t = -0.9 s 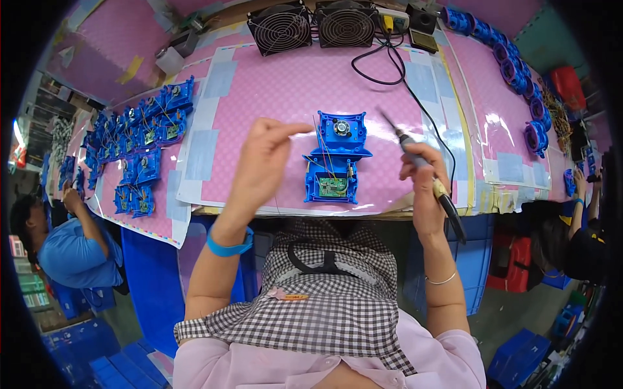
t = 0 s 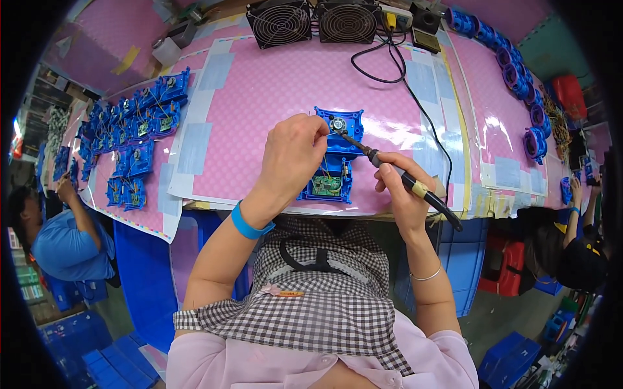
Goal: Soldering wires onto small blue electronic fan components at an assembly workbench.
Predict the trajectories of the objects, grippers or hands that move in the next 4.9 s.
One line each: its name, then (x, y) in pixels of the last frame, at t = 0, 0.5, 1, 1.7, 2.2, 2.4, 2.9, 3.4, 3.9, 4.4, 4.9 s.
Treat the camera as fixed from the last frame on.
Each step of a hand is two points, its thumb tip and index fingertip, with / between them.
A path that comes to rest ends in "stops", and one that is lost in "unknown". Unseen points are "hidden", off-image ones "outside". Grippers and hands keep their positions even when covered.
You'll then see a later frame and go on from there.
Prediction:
soldering iron: (399, 175) (412, 172) (413, 172) (417, 172) (416, 174) (416, 174) (417, 174) (417, 174) (421, 172) (407, 172) (403, 170)
left hand: (319, 138)/(321, 135) (335, 136)/(336, 133) (338, 136)/(338, 133) (311, 132)/(306, 127) (336, 142)/(336, 136) (338, 143)/(337, 139) (338, 142)/(337, 139) (339, 142)/(339, 137) (310, 126)/(304, 122) (325, 138)/(324, 130) (325, 139)/(326, 131)
right hand: (384, 166)/(381, 154) (396, 163)/(392, 152) (396, 163)/(393, 153) (399, 158)/(396, 151) (397, 163)/(394, 153) (399, 162)/(395, 153) (400, 163)/(396, 154) (401, 164)/(399, 152) (404, 165)/(406, 152) (388, 163)/(388, 150) (382, 160)/(382, 147)

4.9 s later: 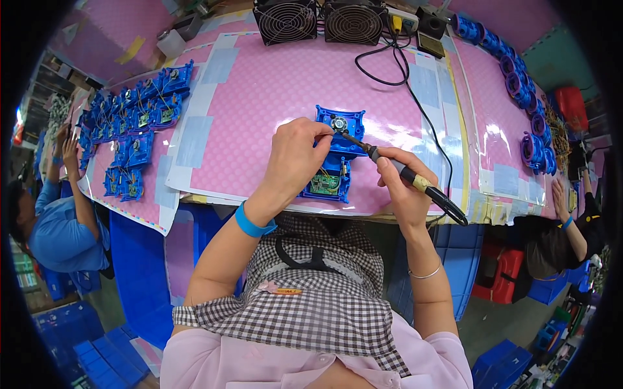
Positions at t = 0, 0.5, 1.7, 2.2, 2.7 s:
soldering iron: (402, 172) (427, 171) (450, 136) (525, 159) (403, 161)
blue housing with purple rim: (531, 152) (531, 152) (531, 152) (529, 146) (349, 151)
left hand: (326, 138)/(327, 130) (327, 137)/(330, 130) (181, 164)/(185, 148) (195, 164)/(208, 162) (283, 156)/(282, 163)
right hand: (381, 160)/(382, 148) (416, 163)/(415, 148) (436, 90)/(451, 95) (520, 155)/(526, 153) (381, 152)/(394, 151)

